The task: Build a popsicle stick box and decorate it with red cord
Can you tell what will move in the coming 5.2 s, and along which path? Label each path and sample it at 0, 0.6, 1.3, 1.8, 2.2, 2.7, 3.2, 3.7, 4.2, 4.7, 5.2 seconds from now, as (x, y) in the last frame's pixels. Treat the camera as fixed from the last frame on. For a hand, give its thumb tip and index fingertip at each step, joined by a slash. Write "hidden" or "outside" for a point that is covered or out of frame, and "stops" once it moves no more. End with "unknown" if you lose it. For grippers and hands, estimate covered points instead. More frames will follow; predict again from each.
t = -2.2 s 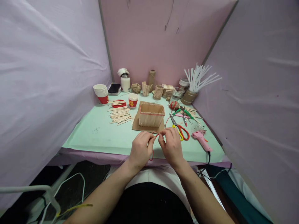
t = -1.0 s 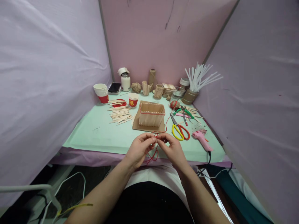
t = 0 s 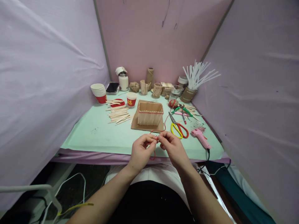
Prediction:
right hand: (158, 136)/(159, 140) (158, 135)/(160, 137) (158, 137)/(158, 139) (159, 136)/(157, 138) (159, 137)/(159, 138) (158, 139)/(156, 140) (158, 140)/(156, 141) (158, 139)/(156, 141) (158, 138)/(157, 140) (159, 137)/(160, 139) (165, 132)/(165, 136)

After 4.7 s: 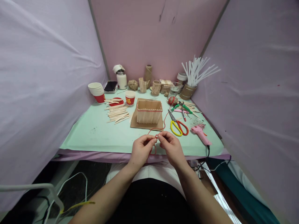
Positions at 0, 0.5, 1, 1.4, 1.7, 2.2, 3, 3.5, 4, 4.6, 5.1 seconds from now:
right hand: (158, 135)/(159, 138) (163, 130)/(164, 134) (159, 134)/(161, 138) (160, 135)/(162, 139) (159, 136)/(161, 141) (159, 140)/(155, 137) (164, 136)/(162, 134) (161, 143)/(156, 141) (159, 138)/(158, 141) stops

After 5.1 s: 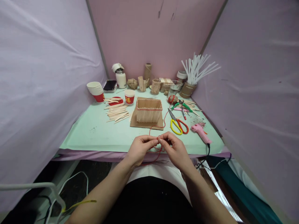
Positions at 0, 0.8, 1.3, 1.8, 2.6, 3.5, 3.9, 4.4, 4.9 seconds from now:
left hand: (160, 140)/(160, 139) (157, 141)/(160, 140) (157, 140)/(160, 141) (156, 140)/(159, 142) (155, 141)/(159, 139) (155, 141)/(159, 139) (156, 141)/(159, 139) (153, 137)/(155, 139) (155, 140)/(158, 140)

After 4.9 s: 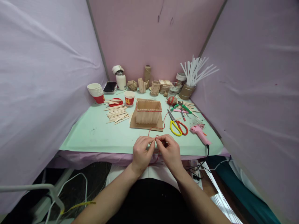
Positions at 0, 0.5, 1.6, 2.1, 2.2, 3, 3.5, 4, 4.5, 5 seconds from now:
right hand: (157, 139)/(156, 141) (159, 138)/(158, 140) (157, 139)/(156, 142) (157, 140)/(156, 143) (157, 141)/(156, 143) (158, 137)/(158, 141) (157, 142)/(157, 142) (157, 141)/(157, 142) (162, 137)/(162, 141) (165, 134)/(162, 134)

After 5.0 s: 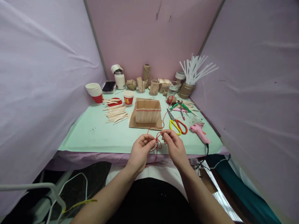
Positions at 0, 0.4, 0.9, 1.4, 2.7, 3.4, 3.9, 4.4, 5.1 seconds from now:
red cord: (158, 139) (152, 134) (145, 124) (142, 121) (147, 129) (148, 131) (151, 131) (151, 132) (150, 133)
left hand: (157, 140)/(153, 138) (151, 135)/(152, 131) (99, 124)/(92, 118) (66, 121)/(52, 115) (145, 130)/(148, 126) (147, 133)/(147, 127) (149, 133)/(147, 130) (149, 133)/(147, 132) (145, 131)/(150, 135)
right hand: (164, 133)/(161, 133) (151, 154)/(149, 133) (172, 133)/(172, 129) (179, 120)/(181, 120) (151, 129)/(150, 129) (153, 131)/(151, 133) (154, 132)/(152, 131) (155, 130)/(154, 133) (155, 131)/(154, 134)

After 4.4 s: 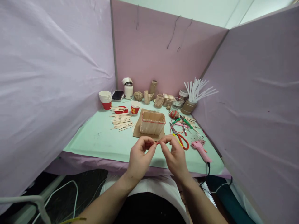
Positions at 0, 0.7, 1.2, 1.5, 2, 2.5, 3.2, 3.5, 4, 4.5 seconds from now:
left hand: (156, 143)/(154, 143) (152, 142)/(156, 146) (158, 147)/(159, 150) (157, 147)/(160, 148) (157, 147)/(160, 147) (158, 149)/(161, 150) (158, 147)/(162, 149) (158, 148)/(161, 149) (158, 147)/(158, 148) (157, 148)/(158, 149)

